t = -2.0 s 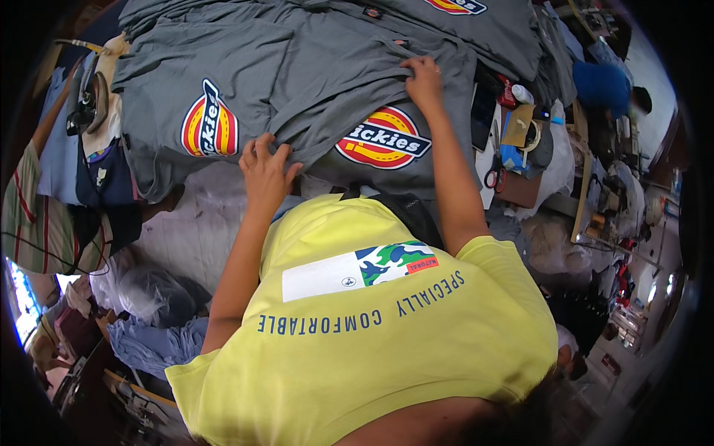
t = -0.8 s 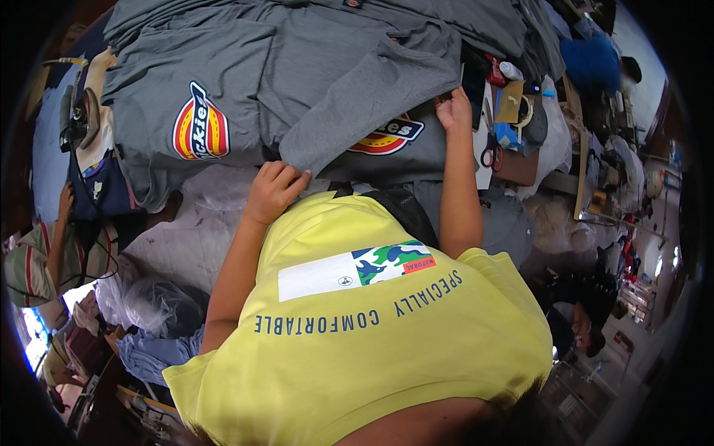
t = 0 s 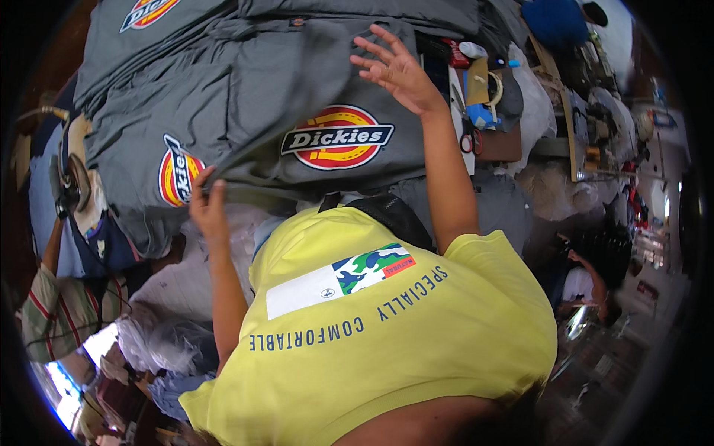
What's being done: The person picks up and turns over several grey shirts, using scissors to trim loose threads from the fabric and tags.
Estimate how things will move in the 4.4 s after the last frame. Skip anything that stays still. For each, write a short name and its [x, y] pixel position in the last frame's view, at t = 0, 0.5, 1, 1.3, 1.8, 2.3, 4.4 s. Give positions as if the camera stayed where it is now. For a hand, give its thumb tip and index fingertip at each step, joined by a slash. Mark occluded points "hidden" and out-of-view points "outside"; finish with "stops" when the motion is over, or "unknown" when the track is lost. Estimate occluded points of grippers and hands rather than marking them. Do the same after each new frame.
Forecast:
grey Dickies logo T-shirt: [329, 117] [327, 119] [322, 137] [319, 132] [328, 147] [309, 134] outside
left hand: [218, 181]/[214, 171] [210, 192]/[204, 191] [190, 167]/[185, 163] [255, 54]/[250, 42] [156, 108]/[154, 101] [212, 53]/[203, 57] unknown
right hand: [378, 67]/[371, 45] [439, 156]/[448, 151] [442, 158]/[445, 156] [386, 63]/[388, 51] [479, 110]/[490, 105] [392, 36]/[403, 32] [575, 24]/[589, 9]

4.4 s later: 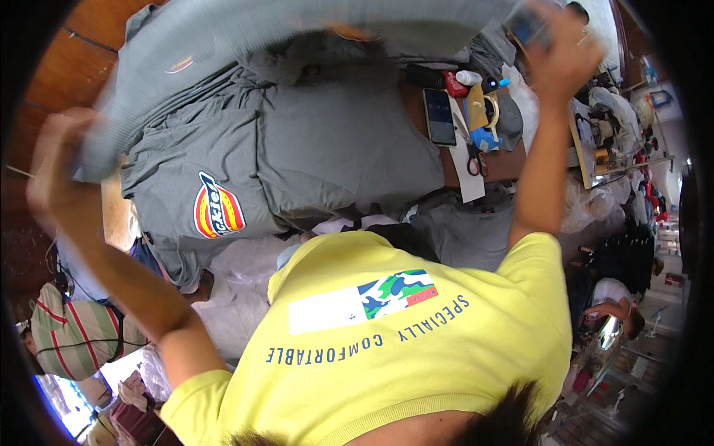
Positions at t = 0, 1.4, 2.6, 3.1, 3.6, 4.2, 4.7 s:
grey Dickies logo T-shirt: [301, 28] [324, 157] [312, 137] [320, 132] [340, 169] [347, 193] [325, 169]
right hand: [538, 32]/[546, 12] [420, 213]/[417, 208] [409, 121]/[404, 104] [456, 121]/[458, 106] [499, 195]/[496, 181] [552, 195]/[554, 182] [492, 120]/[488, 118]

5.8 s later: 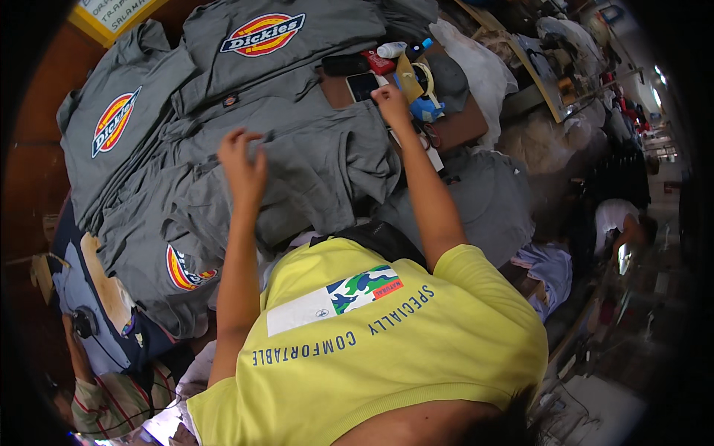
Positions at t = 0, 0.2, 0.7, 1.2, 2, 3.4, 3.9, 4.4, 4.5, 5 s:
grey Dickies logo T-shirt: [307, 178] [317, 174] [330, 176] [324, 188] [319, 193] [283, 197] stops
red and black scissors: [425, 134] [425, 134] [425, 134] [425, 134] [425, 134] [384, 161] [396, 158] [416, 130] [409, 128] [409, 128]
left hand: [253, 152]/[250, 141] [337, 128]/[339, 115] [351, 125]/[344, 107] [352, 137]/[345, 109] [338, 145]/[337, 143] [338, 179]/[337, 174] [338, 176]/[336, 171] [199, 217]/[196, 210] [157, 252]/[148, 245] [193, 231]/[170, 217]
right hand: [369, 94]/[372, 94] [359, 105]/[365, 106] [379, 100]/[381, 104] [356, 122]/[356, 121] [374, 143]/[374, 136] [400, 168]/[386, 158] [406, 157]/[400, 139] [417, 142]/[419, 124] [400, 161]/[401, 132] [396, 85]/[403, 79]

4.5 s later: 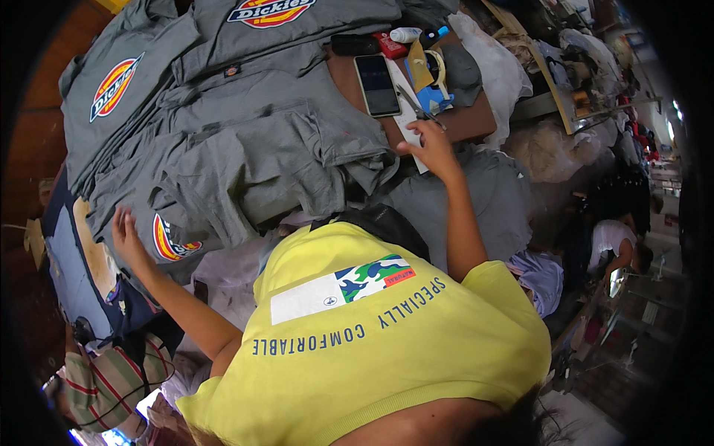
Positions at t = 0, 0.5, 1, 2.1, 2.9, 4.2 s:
grey Dickies logo T-shirt: [273, 173] [273, 173] [263, 168] [235, 120] [134, 89] [110, 272]
left hand: [145, 212]/[138, 205] [184, 195]/[162, 178] [198, 230]/[185, 228] [109, 179]/[112, 182] unknown
right hand: [404, 150]/[409, 121] [411, 72]/[419, 68] [376, 156]/[369, 141] [394, 50]/[384, 50] outside [470, 24]/outside

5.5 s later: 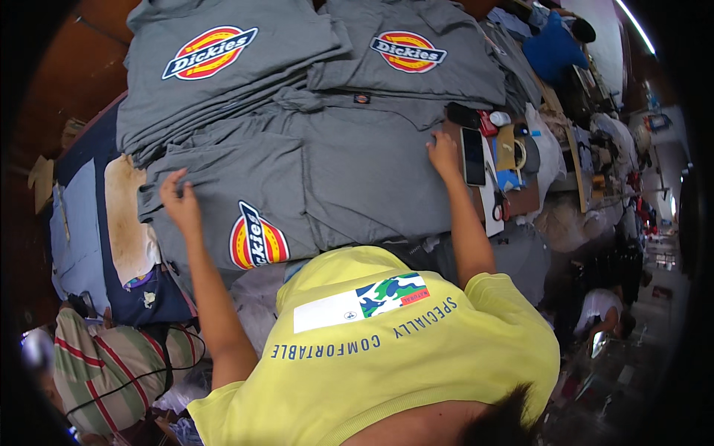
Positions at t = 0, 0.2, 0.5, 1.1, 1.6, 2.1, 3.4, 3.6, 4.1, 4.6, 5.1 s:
plain grey shirt: [368, 173] [368, 173] [394, 186] [529, 266] [491, 231] [451, 246] [362, 166] [362, 170] [352, 179] stops
left hand: [188, 184]/[182, 171] [270, 169]/[269, 156] [313, 161]/[304, 146] [382, 170]/[378, 155] [304, 234]/[305, 200] [281, 297]/[255, 289] [239, 248]/[231, 250] [226, 250]/[225, 253] [227, 256]/[220, 251] [236, 260]/[232, 254] [236, 260]/[230, 253]
right hand: [425, 141]/[428, 127] [425, 157]/[439, 146] [481, 158]/[477, 146] [579, 242]/[576, 185] [577, 242]/[590, 190] [539, 239]/[544, 222] [469, 216]/[471, 215] [467, 214]/[467, 215] [466, 220]/[469, 215] [470, 218]/[472, 214] [473, 219]/[474, 215]

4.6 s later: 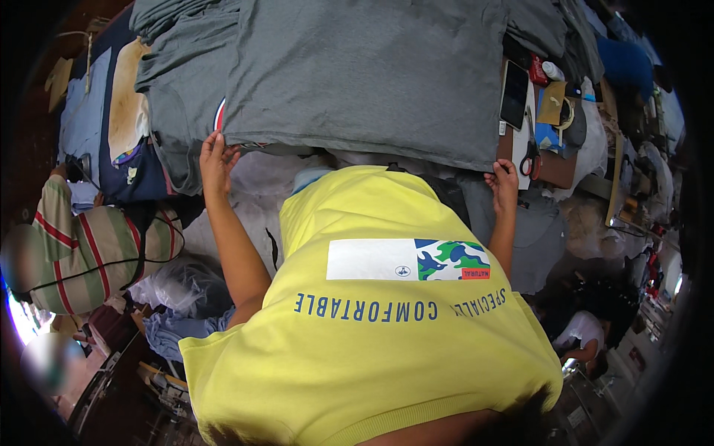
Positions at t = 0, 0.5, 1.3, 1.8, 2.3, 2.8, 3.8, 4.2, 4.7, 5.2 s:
plain grey shirt: [368, 72] [369, 72] [376, 46] [376, 46] [376, 46] [376, 46] [380, 37] [391, 47] [393, 51] [376, 53]
left hand: [221, 136]/[221, 131] [220, 136]/[218, 129] [313, 110]/[315, 89] [323, 122]/[330, 104] [321, 119]/[328, 103] [375, 124]/[384, 104] [397, 98]/[407, 84] [410, 100]/[408, 80] [373, 40]/[361, 30] [406, 107]/[393, 116]
right hand: [496, 163]/[498, 161] [499, 165]/[501, 162] [462, 132]/[462, 118] [457, 137]/[457, 120] [456, 136]/[456, 121] [477, 127]/[478, 112] [462, 153]/[461, 148] [474, 149]/[488, 142] [449, 163]/[454, 162] [525, 158]/[534, 152]

